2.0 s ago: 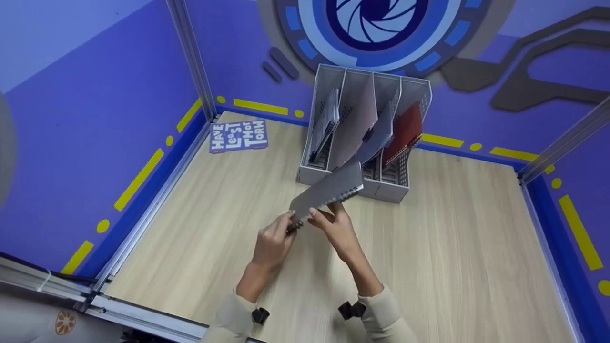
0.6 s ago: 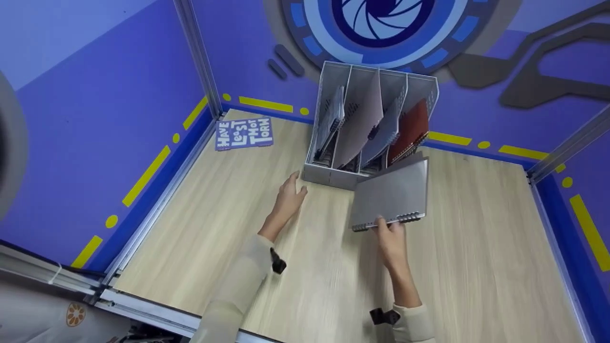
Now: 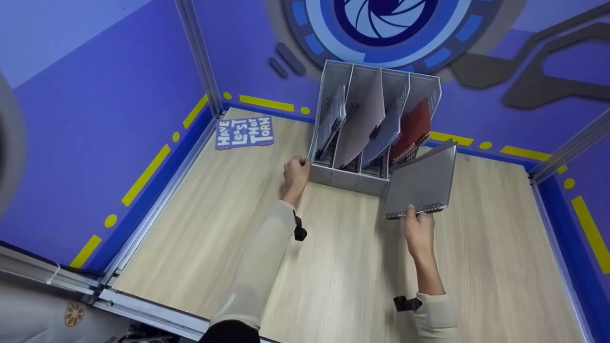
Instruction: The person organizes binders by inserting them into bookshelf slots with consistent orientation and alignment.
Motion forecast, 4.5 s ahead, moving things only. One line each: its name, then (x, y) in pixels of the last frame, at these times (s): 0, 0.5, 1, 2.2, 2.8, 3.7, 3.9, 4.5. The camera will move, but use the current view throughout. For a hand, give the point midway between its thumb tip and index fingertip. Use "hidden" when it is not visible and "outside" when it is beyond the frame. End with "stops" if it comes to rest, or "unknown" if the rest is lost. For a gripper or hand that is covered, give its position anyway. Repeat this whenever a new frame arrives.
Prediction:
gray spiral notebook: (421, 183) (424, 167) (423, 146) (410, 142) (416, 131) (412, 130) stops
right hand: (418, 203) (414, 195) (417, 170) (403, 170) (413, 154) (404, 155) (404, 155) (397, 163)

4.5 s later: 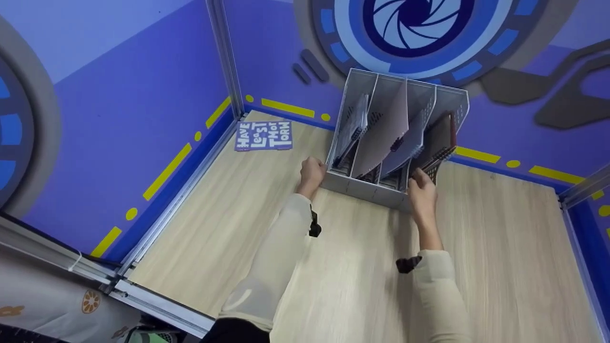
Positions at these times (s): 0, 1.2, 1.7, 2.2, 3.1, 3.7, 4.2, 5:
purple notebook with white lettering: (264, 135) (264, 135) (264, 135) (264, 135) (265, 148) (261, 160) (263, 165) (317, 186)
left hand: (326, 171) (310, 170) (267, 166) (254, 157) (262, 172) (267, 187) (266, 195) (304, 211)
right hand: (418, 177) (356, 232) (352, 233) (355, 237) (351, 238) (342, 234) (340, 231) (325, 203)

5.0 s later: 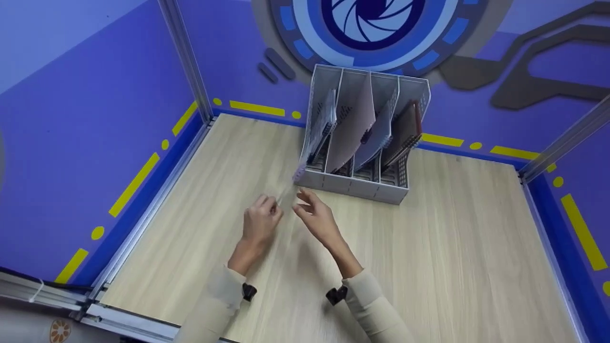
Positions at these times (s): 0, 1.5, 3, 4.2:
purple notebook with white lettering: (291, 185) (351, 187) (398, 161) hidden
left hand: (280, 211) (324, 217) (302, 172) unknown
right hand: (301, 200) (347, 206) (393, 180) unknown

